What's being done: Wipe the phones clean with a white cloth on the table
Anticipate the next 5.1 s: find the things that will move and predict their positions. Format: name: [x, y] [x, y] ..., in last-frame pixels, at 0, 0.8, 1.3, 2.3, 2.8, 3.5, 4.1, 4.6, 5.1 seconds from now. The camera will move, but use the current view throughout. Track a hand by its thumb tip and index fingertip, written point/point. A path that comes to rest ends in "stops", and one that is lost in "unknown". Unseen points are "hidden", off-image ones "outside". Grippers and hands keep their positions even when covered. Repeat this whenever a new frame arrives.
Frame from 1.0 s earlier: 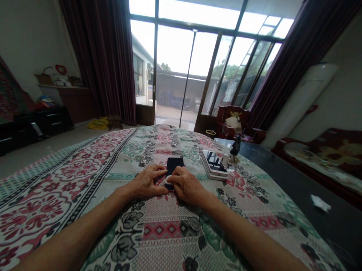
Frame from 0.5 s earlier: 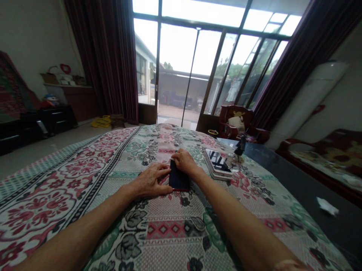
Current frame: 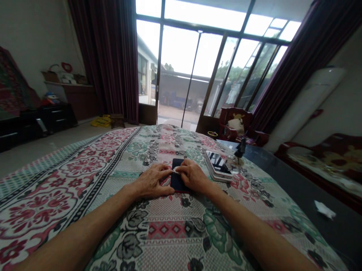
small white cloth: [176, 169] [175, 169] [173, 182] [183, 172] [184, 186] [186, 184] [180, 186] [188, 180] [184, 180]
right hand: [181, 171]/[174, 172] [180, 171]/[174, 172] [177, 188]/[174, 191] [188, 174]/[181, 175] [191, 191]/[184, 194] [193, 188]/[184, 191] [188, 189]/[183, 195] [194, 182]/[185, 181] [190, 181]/[181, 181]

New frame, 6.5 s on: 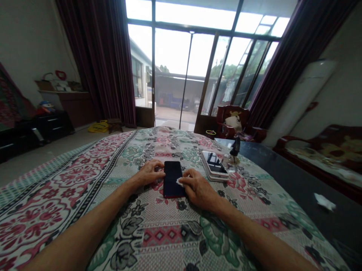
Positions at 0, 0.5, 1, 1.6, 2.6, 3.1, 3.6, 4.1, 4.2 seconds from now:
small white cloth: [179, 181] [178, 178] [173, 163] [169, 166] [167, 170] [168, 173] [164, 192] [165, 192] [164, 196]
right hand: [185, 184]/[177, 185] [183, 179]/[176, 181] [176, 164]/[174, 167] [173, 167]/[169, 170] [171, 171]/[166, 174] [173, 176]/[166, 178] [169, 196]/[163, 199] [170, 196]/[163, 199] [169, 199]/[163, 202]

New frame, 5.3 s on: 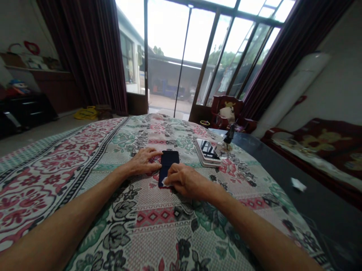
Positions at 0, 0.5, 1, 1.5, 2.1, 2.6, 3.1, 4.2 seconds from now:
small white cloth: [165, 181] [169, 180] [171, 170] [171, 165] [164, 154] [164, 171] [163, 152] [172, 153]
right hand: [173, 183]/[166, 190] [178, 182]/[169, 189] [176, 174]/[169, 176] [176, 169]/[169, 170] [170, 156]/[164, 157] [172, 174]/[162, 174] [169, 153]/[163, 155] [177, 154]/[170, 155]

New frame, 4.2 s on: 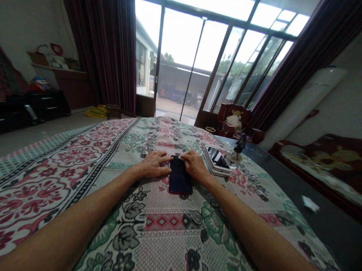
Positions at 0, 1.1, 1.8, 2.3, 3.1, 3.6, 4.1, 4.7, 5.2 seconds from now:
right hand: [186, 159]/[179, 159] [186, 165]/[178, 165] [186, 164]/[178, 164] [186, 167]/[178, 169] [182, 167]/[175, 167] [183, 165]/[178, 167] [180, 162]/[174, 162] [185, 161]/[179, 160] [185, 161]/[178, 161]

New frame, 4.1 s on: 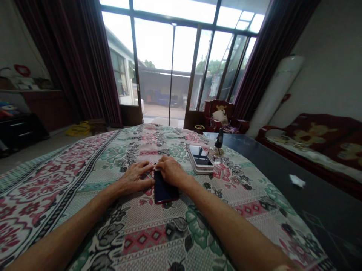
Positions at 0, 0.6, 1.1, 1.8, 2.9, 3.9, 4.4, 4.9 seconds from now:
small white cloth: [156, 166] [161, 162] [159, 164] [171, 165] [165, 167] [153, 170] [160, 173] [161, 171]
left hand: [152, 181]/[155, 167] [152, 180]/[155, 168] [153, 180]/[155, 169] [154, 180]/[156, 170] [150, 180]/[153, 166] [149, 171]/[155, 167] stops
right hand: [162, 169]/[157, 170] [167, 167]/[162, 167] [167, 167]/[161, 168] [176, 168]/[170, 168] [171, 171]/[164, 169] [160, 173]/[152, 174] [167, 175]/[159, 180] [169, 172]/[160, 177]

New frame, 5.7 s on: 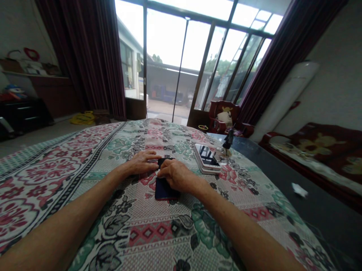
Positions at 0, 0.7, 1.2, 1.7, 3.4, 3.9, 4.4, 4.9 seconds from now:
small white cloth: [158, 173] [163, 177] [170, 172] [167, 172] [171, 187] [160, 197] [165, 192] [170, 165]
right hand: [167, 176]/[160, 184] [171, 182]/[160, 185] [179, 175]/[169, 177] [173, 178]/[164, 180] [184, 193]/[169, 197] [172, 200]/[161, 208] [181, 196]/[166, 201] [179, 171]/[168, 170]

